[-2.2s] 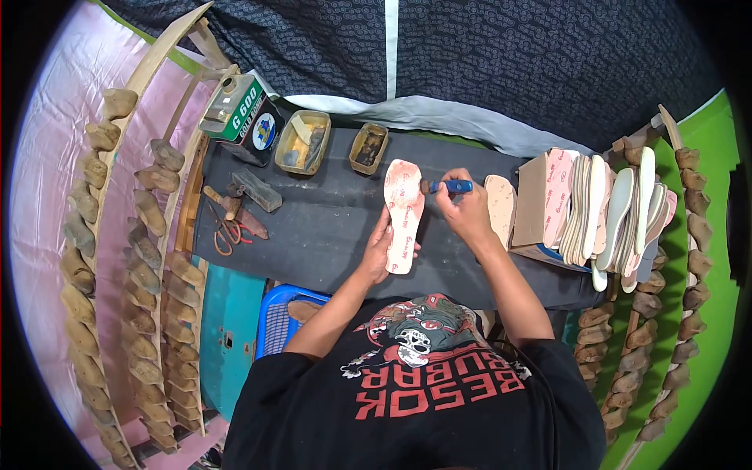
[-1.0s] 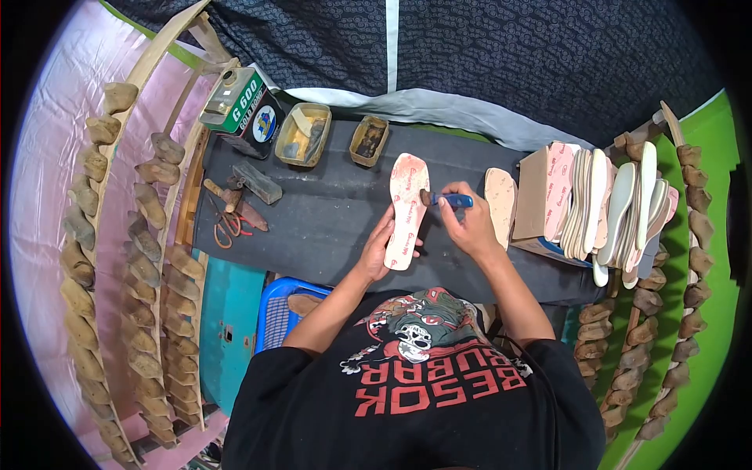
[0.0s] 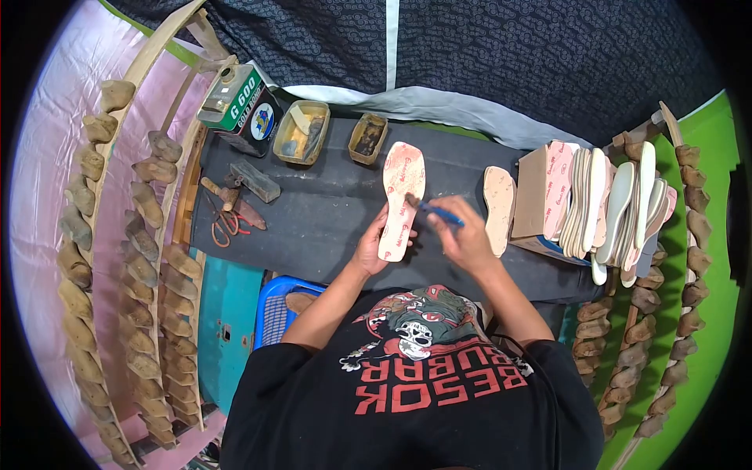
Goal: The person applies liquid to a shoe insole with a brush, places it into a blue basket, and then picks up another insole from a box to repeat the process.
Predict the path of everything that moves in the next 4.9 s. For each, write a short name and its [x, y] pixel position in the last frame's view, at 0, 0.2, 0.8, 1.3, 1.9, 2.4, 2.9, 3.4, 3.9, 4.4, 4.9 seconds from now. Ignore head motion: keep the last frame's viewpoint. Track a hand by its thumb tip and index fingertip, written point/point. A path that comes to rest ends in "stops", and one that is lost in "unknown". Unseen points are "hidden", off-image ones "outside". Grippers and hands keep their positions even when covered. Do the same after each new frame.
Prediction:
blue-handled brush: [434, 211] [437, 206] [436, 197] [437, 202] [428, 213] [443, 204] [443, 209] [426, 224] [427, 231] [445, 216] [446, 211]
left hand: [384, 216]/[397, 198] [388, 218]/[403, 199] [394, 222]/[400, 196] [393, 220]/[399, 192] [386, 217]/[392, 189] [383, 214]/[386, 185] [388, 212]/[391, 183] [383, 203]/[386, 178] [384, 205]/[393, 186] [388, 210]/[400, 189] [392, 214]/[406, 190]
right hand: [432, 219]/[435, 205] [433, 212]/[437, 201] [432, 199]/[438, 189] [434, 203]/[436, 195] [423, 214]/[427, 208] [440, 202]/[441, 199] [441, 209]/[445, 203] [421, 227]/[426, 218] [424, 234]/[428, 223] [442, 218]/[447, 210] [441, 216]/[446, 207]

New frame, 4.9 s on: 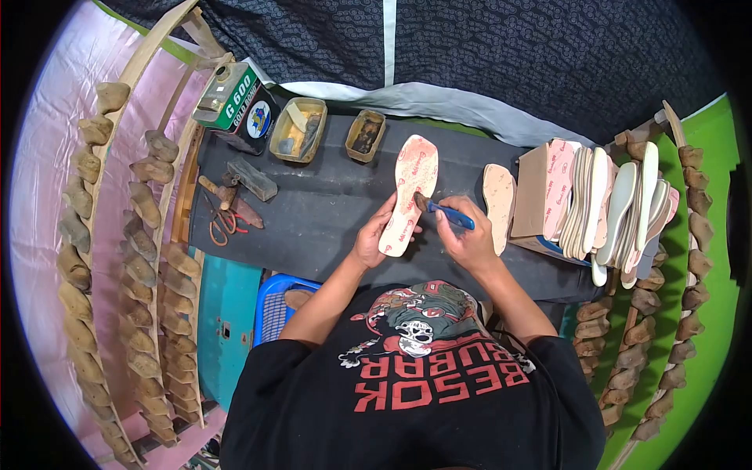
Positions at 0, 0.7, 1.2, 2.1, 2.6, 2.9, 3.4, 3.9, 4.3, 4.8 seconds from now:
blue-handled brush: [443, 211] [413, 230] [386, 122] [390, 163] [413, 175] [423, 163] [446, 175] [467, 208] [464, 223] [461, 215]
pink insole with red print: [410, 195] [405, 196] [377, 213] [366, 189] [393, 173] [398, 184] [414, 195] [429, 210] [425, 224] [431, 198]
left hand: [389, 214]/[404, 189] [381, 213]/[393, 189] [358, 230]/[370, 207] [350, 207]/[361, 182] [374, 191]/[387, 166] [380, 203]/[393, 177] [393, 213]/[407, 187] [408, 231]/[421, 200] [406, 246]/[415, 213] [407, 216]/[421, 186]
right hand: [438, 217]/[443, 207] [412, 237]/[414, 224] [381, 121]/[387, 123] [386, 161]/[390, 156] [409, 179]/[414, 169] [419, 165]/[423, 160] [442, 176]/[442, 173] [461, 210]/[466, 201] [459, 225]/[463, 216] [458, 215]/[461, 208]

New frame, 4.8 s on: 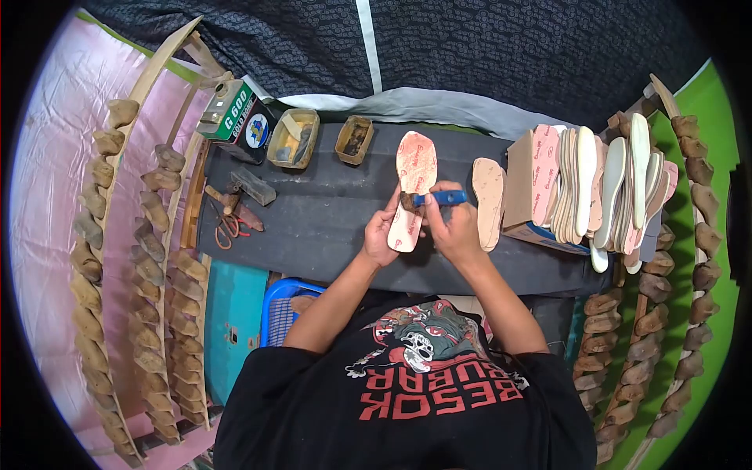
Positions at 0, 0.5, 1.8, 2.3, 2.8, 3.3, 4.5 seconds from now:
blue-handled brush: [434, 199] [418, 210] [456, 214] [463, 214] [448, 222] [438, 231] [444, 225]
pink insole with red print: [412, 190] [394, 202] [419, 191] [422, 195] [409, 191] [407, 189] [414, 187]
left hand: [389, 207]/[403, 180] [377, 226]/[387, 196] [384, 202]/[412, 184] [391, 205]/[417, 189] [396, 206]/[404, 185] [397, 207]/[401, 184] [403, 207]/[407, 183]
right hand: [429, 198]/[433, 192] [413, 213]/[416, 206] [452, 214]/[457, 206] [458, 215]/[463, 208] [442, 226]/[448, 215] [432, 234]/[438, 224] [439, 228]/[445, 217]

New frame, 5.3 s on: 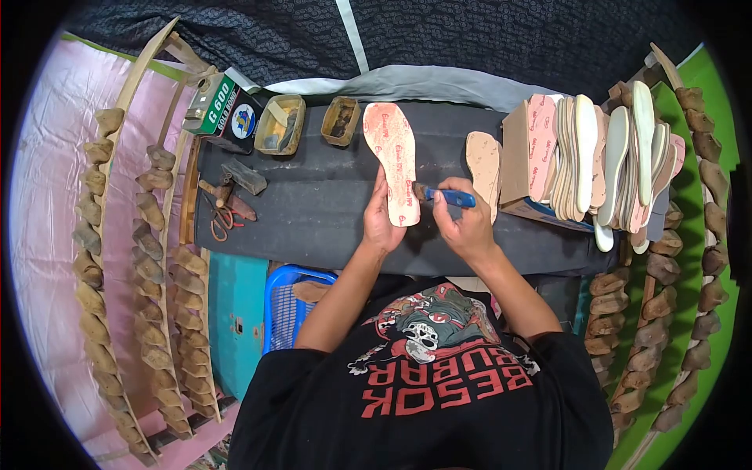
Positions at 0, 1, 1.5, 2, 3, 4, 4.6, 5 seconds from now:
blue-handled brush: [444, 196] [368, 124] [337, 121] [353, 112] [414, 207] [414, 184] [420, 187] [406, 208]
pink insole with red print: [396, 163] [320, 190] [293, 186] [308, 173] [373, 152] stops
left hand: [384, 183]/[388, 158] [314, 206]/[317, 185] [289, 202]/[290, 181] [302, 190]/[305, 167] [360, 167]/[361, 141] [357, 168]/[360, 140] [360, 173]/[362, 146] [365, 169]/[362, 141]
right hand: [438, 197]/[444, 188] [366, 127]/[371, 120] [334, 118]/[342, 117] [347, 110]/[351, 108] [408, 210]/[413, 200] [404, 183]/[411, 177] [418, 183]/[418, 175] [402, 210]/[405, 194]

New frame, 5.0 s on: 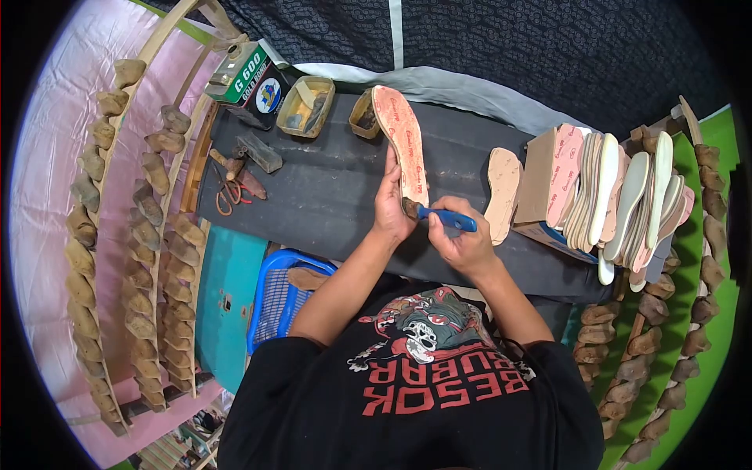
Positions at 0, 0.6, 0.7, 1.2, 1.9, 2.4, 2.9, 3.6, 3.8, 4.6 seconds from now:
blue-handled brush: [438, 215] [443, 202] [439, 211] [443, 224] [469, 217] [450, 223] [496, 192] [462, 212] [450, 230] [322, 281]
pink insole with red print: [407, 148] [413, 153] [412, 150] [415, 151] [423, 150] [422, 148] [409, 157] [421, 212] [413, 235] [299, 291]
left hand: [397, 168]/[396, 139] [401, 171]/[401, 141] [401, 171]/[401, 140] [400, 169]/[403, 140] [406, 166]/[410, 140] [407, 167]/[410, 141] [392, 174]/[394, 147] [395, 237]/[407, 207] [394, 258]/[402, 229] [306, 305]/[296, 290]
right hand: [433, 216]/[439, 202] [433, 206]/[442, 192] [431, 213]/[439, 200] [435, 225]/[442, 214] [460, 218]/[469, 208] [440, 226]/[448, 213] [490, 190]/[496, 183] [443, 209]/[441, 197] [433, 227]/[428, 214] [311, 291]/[315, 286]

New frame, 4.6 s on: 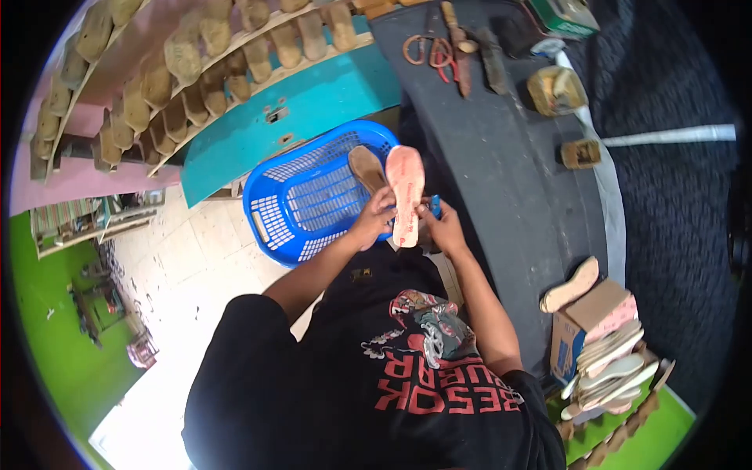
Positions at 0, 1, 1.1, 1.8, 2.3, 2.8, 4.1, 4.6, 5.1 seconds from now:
blue-handled brush: [435, 210] [392, 196] [394, 193] [480, 233] [552, 305] [556, 310] [614, 188] [603, 175] [612, 213]
pink insole with red print: [407, 195] [369, 168] [369, 167] [378, 166] stops
beige insole: [571, 286] [571, 286] [571, 286] [571, 286] [571, 286] [570, 283] [544, 204] [548, 195] [554, 207]
left hand: [397, 211]/[396, 187] [370, 184]/[360, 177] [372, 180]/[363, 175] [461, 225]/[467, 225] [547, 287]/[552, 280] [564, 294]/[564, 287] [541, 199]/[543, 203] [544, 188]/[546, 194] [549, 202]/[555, 211]
right hand: [419, 207]/[419, 204] [383, 189]/[384, 186] [384, 186]/[386, 183] [470, 231]/[469, 226] [547, 300]/[552, 296] [553, 309]/[562, 308] [622, 188]/[611, 186] [610, 174]/[600, 172] [619, 212]/[610, 210]

